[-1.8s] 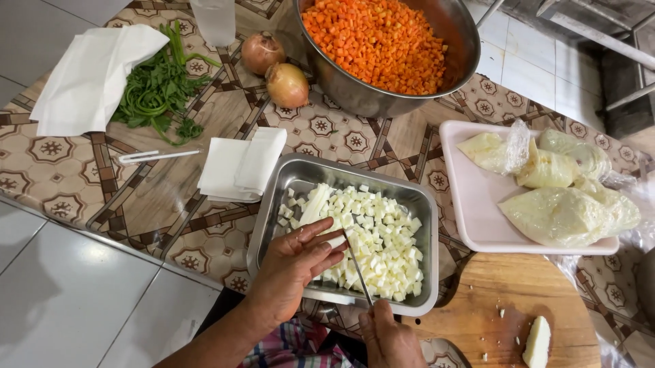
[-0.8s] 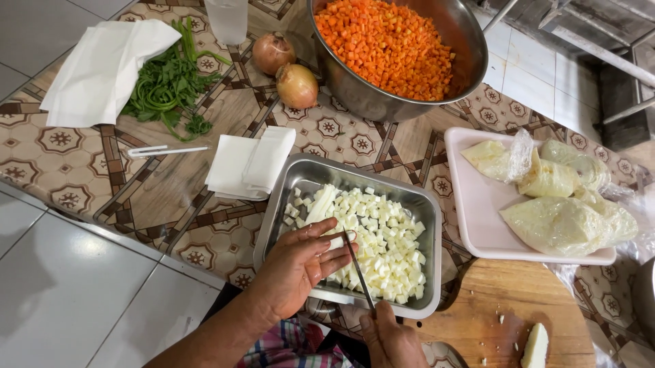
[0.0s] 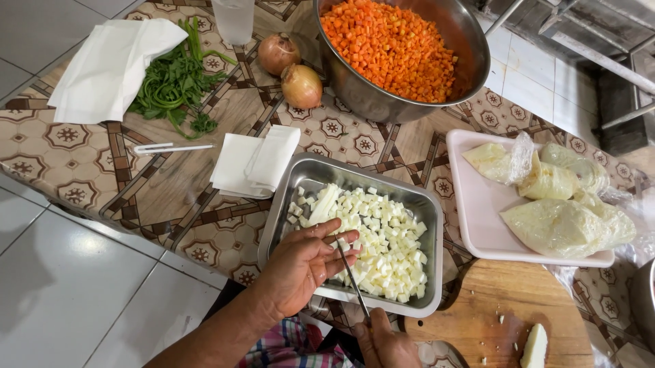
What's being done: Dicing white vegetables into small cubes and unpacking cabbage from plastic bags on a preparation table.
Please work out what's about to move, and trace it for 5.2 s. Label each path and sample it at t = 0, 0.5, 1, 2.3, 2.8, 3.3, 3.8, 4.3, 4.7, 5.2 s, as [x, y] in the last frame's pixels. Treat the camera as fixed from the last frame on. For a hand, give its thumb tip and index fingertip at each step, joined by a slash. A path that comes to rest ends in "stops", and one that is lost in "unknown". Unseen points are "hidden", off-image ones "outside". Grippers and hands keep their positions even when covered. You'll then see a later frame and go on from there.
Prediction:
yellow-handled kitchen knife: [358, 294] [354, 294] [375, 289] [379, 299] [375, 307] [377, 310] [377, 304] [373, 304] [368, 308] [367, 308]
white vegetable strip: hidden hidden hidden [358, 232] [352, 245] [350, 251] [351, 251] [349, 255] [346, 258] [344, 259]
left hand: [331, 248]/[340, 224] [329, 244]/[337, 226] [325, 209]/[320, 193] [346, 244]/[349, 232] [343, 252]/[345, 242] [344, 253]/[345, 245] [346, 261]/[351, 246] [342, 267]/[354, 246] [335, 278]/[356, 249] [334, 276]/[356, 245]
right hand: [356, 325]/[369, 327] [352, 325]/[364, 326] [371, 315]/[383, 332] [375, 325]/[385, 339] [371, 332]/[377, 334] [375, 336]/[379, 338] [374, 329]/[375, 320] [370, 330]/[376, 332] [365, 336]/[372, 323] [364, 333]/[368, 325]

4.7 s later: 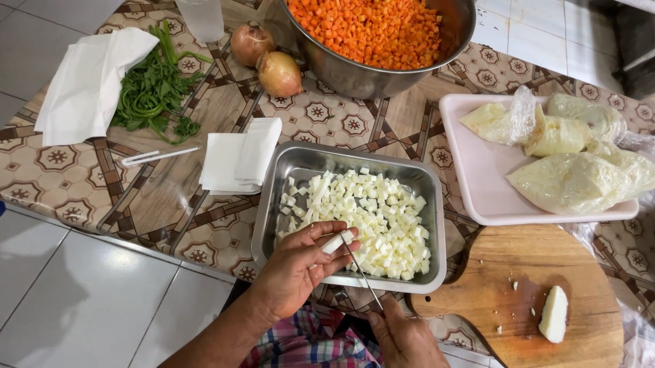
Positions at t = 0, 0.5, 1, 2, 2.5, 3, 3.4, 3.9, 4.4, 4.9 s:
yellow-handled kitchen knife: [370, 289] [370, 289] [369, 291] [369, 291] [380, 290] [380, 289] stops
white vegetable strip: hidden hidden hidden hidden hidden hidden [327, 223] [324, 232] [343, 223] [341, 233]
left hand: [327, 263]/[347, 232] [327, 261]/[348, 228] [326, 261]/[348, 227] [318, 222]/[340, 198] [319, 203]/[312, 181] [316, 198]/[315, 197] [341, 212]/[340, 210] [336, 222]/[338, 223] [337, 225]/[339, 228] [343, 239]/[345, 229]
right hand: [370, 317]/[377, 304] [368, 315]/[373, 307] [368, 318]/[373, 314] [367, 318]/[374, 324] [379, 314]/[384, 322] [380, 315]/[377, 309] [384, 308]/[388, 310] [384, 305]/[395, 317] [384, 309]/[393, 318] [382, 310]/[396, 323]

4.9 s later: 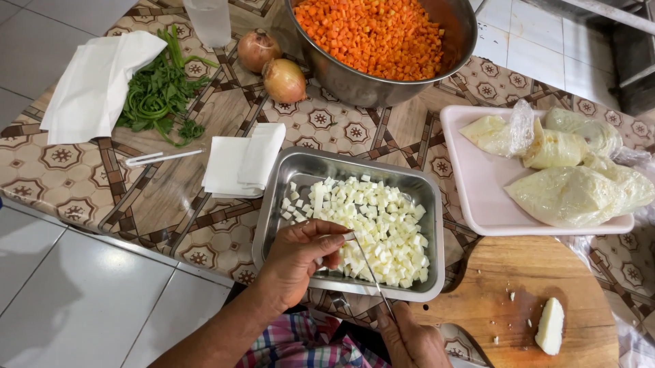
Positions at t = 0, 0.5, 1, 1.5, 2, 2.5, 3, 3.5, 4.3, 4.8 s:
yellow-handled kitchen knife: [380, 290] [384, 292] [380, 294] [380, 291] [374, 293] [374, 298] [373, 302] [371, 303] [374, 301] [369, 314]
white vegetable strip: [342, 238] [331, 242] [337, 245] [330, 243] [334, 244] [336, 249] [334, 253] [334, 254] [328, 256] [329, 257]
left hand: [344, 244]/[346, 234] [330, 245]/[344, 227] [336, 255]/[343, 224] [330, 240]/[328, 223] [332, 245]/[327, 221] [333, 260]/[329, 224] [336, 268]/[324, 222] [332, 267]/[328, 216] [332, 265]/[330, 214] [326, 266]/[332, 207]
right hand: [380, 316]/[393, 329] [387, 320]/[389, 317] [379, 315]/[384, 319] [382, 320]/[391, 330] [376, 320]/[374, 301] [376, 321]/[377, 300] [375, 326]/[381, 298] [372, 326]/[373, 294] [376, 325]/[379, 303] [371, 334]/[364, 311]

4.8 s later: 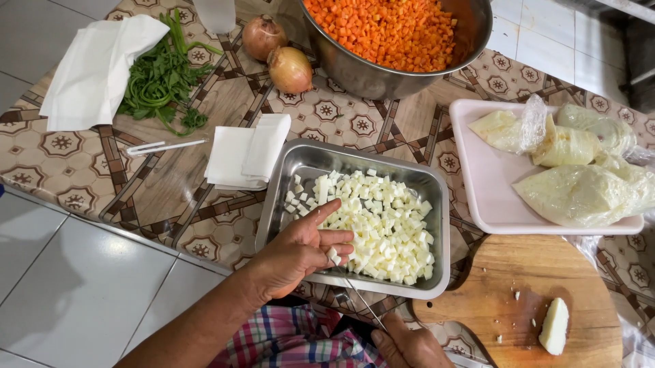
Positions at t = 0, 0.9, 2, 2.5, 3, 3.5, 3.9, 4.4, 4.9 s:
yellow-handled kitchen knife: [372, 313] [385, 277] [405, 266] [410, 262] [415, 257] [406, 260] [405, 261] [399, 263] [391, 263]
white vegetable strip: [322, 191] [328, 189] [331, 178] [355, 190] [376, 204] [363, 207] [361, 213] [353, 220] [350, 220]
left hand: [331, 264]/[338, 203] [326, 205]/[321, 196] [324, 194]/[323, 199] [345, 184]/[358, 180] [377, 211]/[377, 196] [361, 216]/[368, 189] [358, 220]/[368, 195] [356, 223]/[367, 197] [351, 225]/[362, 196]
right hand: [375, 333]/[368, 309] [384, 300]/[390, 305] [404, 281]/[412, 294] unknown

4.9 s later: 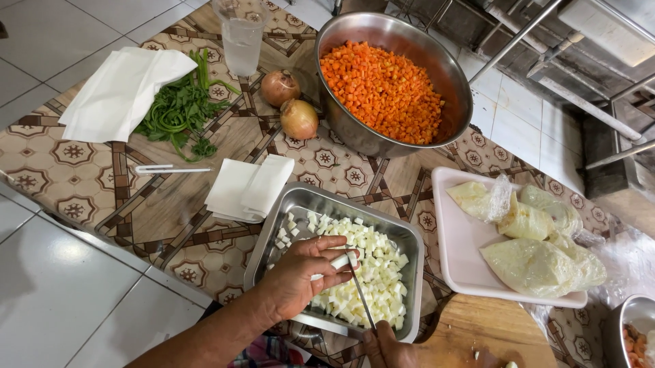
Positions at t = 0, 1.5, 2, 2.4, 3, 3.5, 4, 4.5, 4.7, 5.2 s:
yellow-handled kitchen knife: [366, 308] [365, 313] [362, 316] [356, 318] [350, 323] [348, 327] [347, 323] [363, 316] [365, 324] [464, 366]
white vegetable strip: [337, 264] [336, 265] [334, 266] [332, 268] [321, 274] [319, 273] [319, 272] hidden hidden hidden
left hand: [337, 269]/[349, 242] [329, 273]/[347, 235] [325, 274]/[347, 234] [324, 278]/[349, 234] [320, 237]/[349, 230] [310, 221]/[350, 224] [307, 217]/[348, 221] [322, 254]/[341, 223] [349, 310]/[367, 289] [337, 261]/[358, 242]
right hand: [366, 334]/[371, 337] [363, 340]/[371, 356] [361, 345]/[366, 359] [357, 346]/[361, 356] [351, 348]/[360, 358] [351, 352]/[355, 359] [346, 348]/[354, 353] [363, 343]/[371, 349] [359, 341]/[372, 349] [445, 364]/outside

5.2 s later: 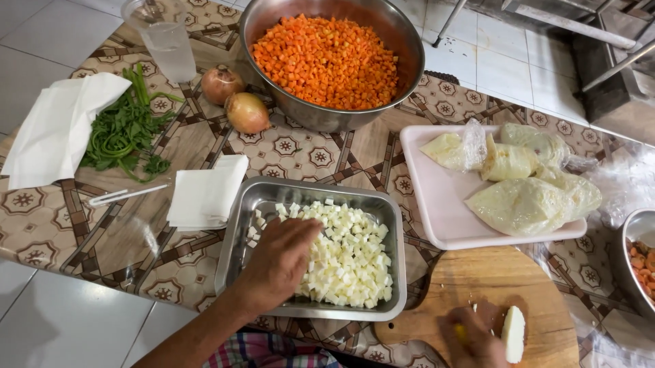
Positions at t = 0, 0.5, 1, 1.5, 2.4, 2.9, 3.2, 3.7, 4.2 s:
yellow-handled kitchen knife: [458, 322] [541, 315] [530, 315] [490, 296] [346, 289] [340, 291] [341, 289] [338, 277] [344, 277]
white vegetable chunk: [513, 333] [513, 332] [520, 329] [469, 314] [291, 265] [295, 265] [297, 266] [302, 269] [294, 262]
left hand: [306, 246]/[321, 223] [311, 265]/[317, 248] [286, 246]/[298, 218] [321, 251]/[330, 226] [288, 212]/[342, 209] [273, 202]/[349, 217] [276, 202]/[356, 222] [314, 243]/[347, 218] [296, 223]/[343, 216]
right hand: [439, 323]/[447, 331] [523, 326]/[527, 348] [514, 336]/[530, 338] [468, 311]/[471, 299] [342, 318]/[351, 317] [336, 318]/[348, 315] [337, 315]/[350, 312] [335, 297]/[352, 302] [338, 300]/[345, 300]

